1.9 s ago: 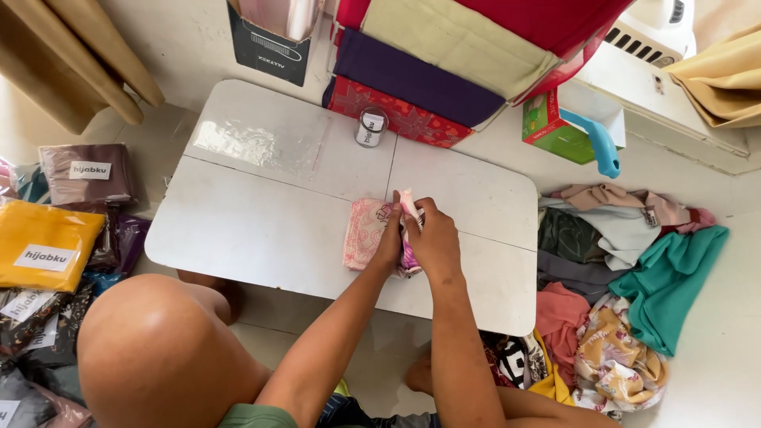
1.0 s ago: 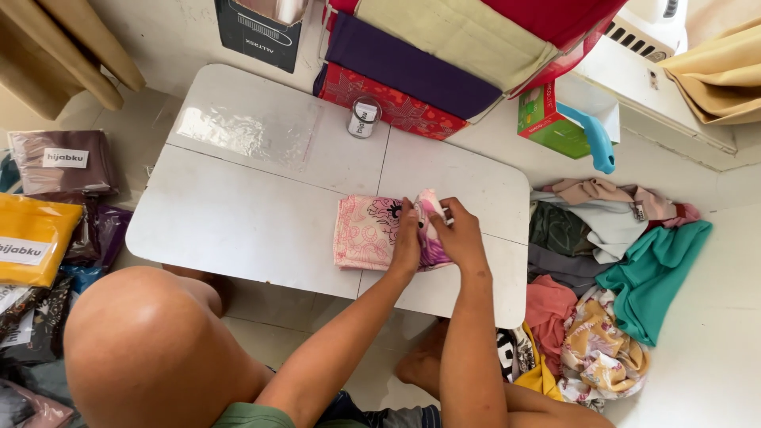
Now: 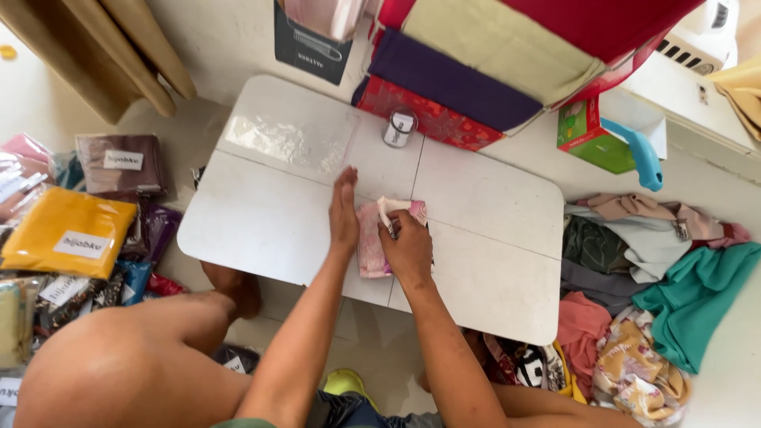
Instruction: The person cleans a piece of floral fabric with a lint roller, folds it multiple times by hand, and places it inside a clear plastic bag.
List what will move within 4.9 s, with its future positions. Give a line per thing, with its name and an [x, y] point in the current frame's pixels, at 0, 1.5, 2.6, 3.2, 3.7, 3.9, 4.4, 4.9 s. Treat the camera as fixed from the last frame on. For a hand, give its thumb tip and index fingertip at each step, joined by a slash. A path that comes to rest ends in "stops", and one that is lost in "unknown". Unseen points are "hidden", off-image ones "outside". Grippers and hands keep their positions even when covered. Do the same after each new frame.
pink floral fabric: [386, 238] [392, 253] [419, 252] [419, 252] [391, 244] [395, 248] [477, 261] [493, 270]
clear plastic bag: [291, 138] [291, 138] [463, 195] [441, 198] [333, 205] [325, 219] [392, 237] [391, 232]
left hand: [346, 180]/[352, 163] [408, 215]/[390, 179] [459, 176]/[456, 201] [411, 194]/[413, 171] [309, 170]/[306, 171] [304, 175]/[305, 177] [384, 202]/[382, 201] [375, 196]/[379, 198]
right hand: [381, 224]/[387, 218] [394, 239]/[400, 209] [486, 223]/[487, 200] [468, 210]/[469, 203] [412, 245]/[424, 233] [415, 255]/[420, 244] [493, 264]/[498, 256] [509, 279]/[519, 264]

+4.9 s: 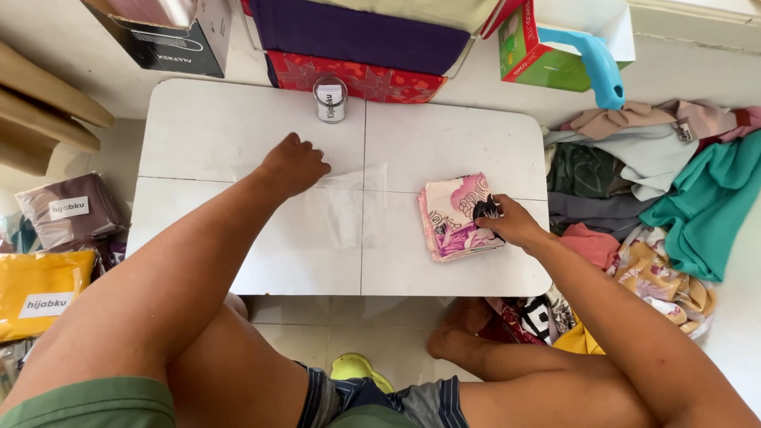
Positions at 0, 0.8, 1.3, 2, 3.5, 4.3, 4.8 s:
pink floral fabric: [460, 218] [440, 220] [440, 219] [377, 140] [357, 182] [369, 153] [389, 197]
clear plastic bag: [333, 208] [308, 200] [313, 229] stops
left hand: [308, 174]/[315, 175] [312, 215]/[317, 183] [391, 222]/[384, 131] [354, 135]/[359, 100] [339, 180]/[369, 60] [407, 160]/[379, 111] [354, 165]/[340, 166]
right hand: [478, 222]/[490, 203] [458, 219]/[463, 191] [449, 224]/[443, 204] [416, 163]/[415, 137] [429, 126]/[376, 94] [348, 192]/[360, 94] [381, 202]/[376, 174]

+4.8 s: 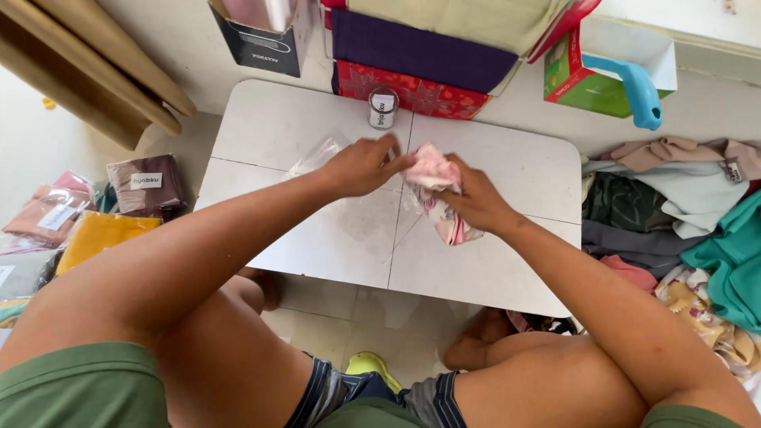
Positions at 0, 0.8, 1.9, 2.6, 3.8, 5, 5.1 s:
pink floral fabric: [440, 193] [427, 241] [434, 198] [434, 204] [446, 153] [430, 210] [424, 207]
clear plastic bag: [357, 196] [352, 174] [349, 173] [361, 158] [380, 120] [382, 216] [378, 209]
left hand: [413, 159]/[398, 161] [383, 195]/[385, 193] [387, 194]/[391, 188] [395, 197]/[384, 186] [380, 165]/[386, 159] [379, 194]/[432, 179] [367, 187]/[424, 172]
right hand: [431, 197]/[430, 171] [433, 249]/[425, 230] [439, 205]/[428, 184] [432, 209]/[427, 193] [438, 166]/[450, 140] [430, 245]/[433, 190] [427, 267]/[427, 196]

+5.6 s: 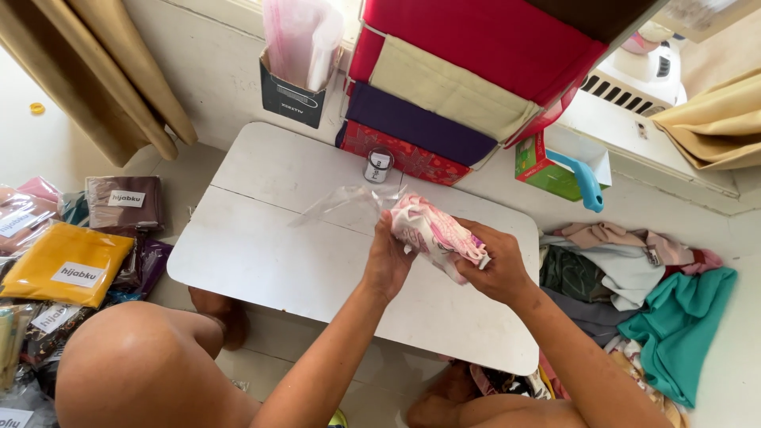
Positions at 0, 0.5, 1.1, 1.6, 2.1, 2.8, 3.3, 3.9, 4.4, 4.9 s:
pink floral fabric: [435, 235] [408, 262] [417, 240] [438, 238] [486, 232] [437, 223] [426, 193] [389, 220] [453, 202] [450, 198]
clear plastic bag: [386, 216] [375, 233] [406, 224] [433, 225] [474, 242] [428, 227] [420, 192] [408, 209] [467, 159] [475, 171]
left hand: [381, 207]/[403, 201] [360, 223]/[397, 226] [367, 216]/[427, 217] [392, 200]/[455, 215] [468, 250]/[468, 195] [426, 195]/[419, 187] [415, 166]/[413, 164] [451, 173]/[428, 167] [432, 220]/[431, 174] [413, 226]/[414, 202]
right hand: [453, 259]/[448, 242] [425, 293]/[414, 274] [429, 274]/[416, 246] [454, 280]/[448, 232] [504, 251]/[499, 226] [482, 217]/[485, 208] [475, 186]/[480, 183] [405, 247]/[408, 207] [471, 202]/[473, 185] [467, 207]/[477, 205]

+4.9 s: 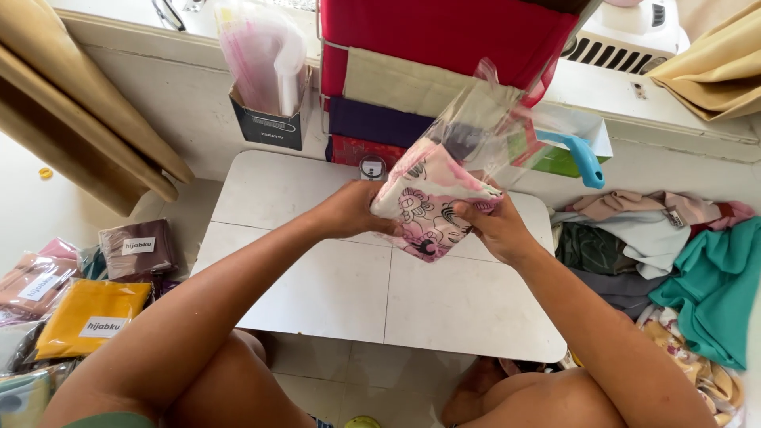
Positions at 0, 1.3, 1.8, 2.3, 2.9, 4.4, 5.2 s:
pink floral fabric: [433, 202] [349, 273] [351, 271] [349, 264] [340, 272] [341, 279] [341, 286]
clear plastic bag: [452, 170] [366, 266] [366, 262] [363, 256] [359, 264] [359, 271] [358, 276]
white hijabku label card: hidden hidden hidden [405, 168] [416, 243] [379, 255] [370, 262]
left hand: [400, 236]/[398, 212] [349, 289]/[348, 274] [347, 286]/[347, 272] [343, 272]/[344, 258] [347, 252]/[352, 234] [325, 266]/[323, 250] [325, 269]/[322, 258]
right hand: [451, 208]/[460, 204] [388, 202]/[390, 196] [365, 163]/[366, 164] [404, 167]/[406, 166] [425, 243]/[425, 238] [386, 252]/[384, 245] [375, 258]/[373, 251]

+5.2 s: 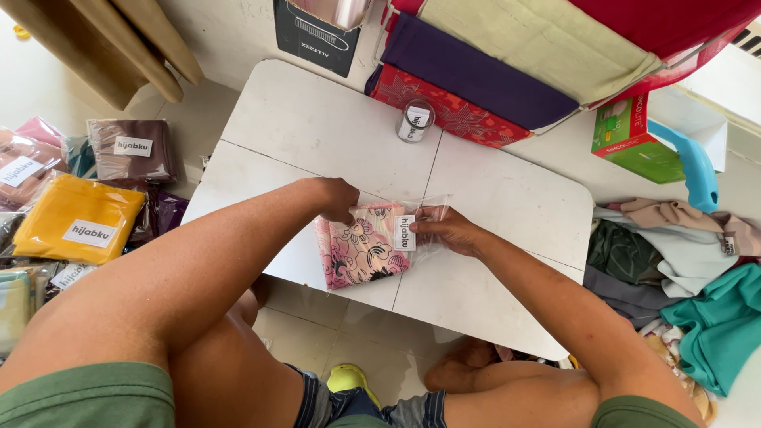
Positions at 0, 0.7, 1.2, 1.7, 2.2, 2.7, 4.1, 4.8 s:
pink floral fabric: [363, 246] [368, 239] [368, 239] [369, 242] [360, 233] [359, 218] [463, 174] [423, 198]
clear plastic bag: [383, 240] [383, 234] [382, 234] [377, 238] [379, 226] [380, 211] [452, 168] [438, 171]
white hijabku label card: [404, 233] [394, 223] [384, 227] [380, 234] [366, 228] [363, 212] hidden [410, 210]
left hand: [349, 226]/[346, 210] [356, 213]/[355, 201] [359, 213]/[358, 201] [359, 216]/[358, 205] [335, 218]/[341, 200] [352, 219]/[339, 186] [419, 159]/[420, 148] [404, 147]/[398, 162]
right hand: [412, 229]/[410, 221] [402, 229]/[403, 215] [396, 229]/[393, 216] [392, 229]/[390, 221] [441, 233]/[430, 207] [455, 197]/[450, 215] [482, 180]/[486, 166] [479, 174]/[471, 178]

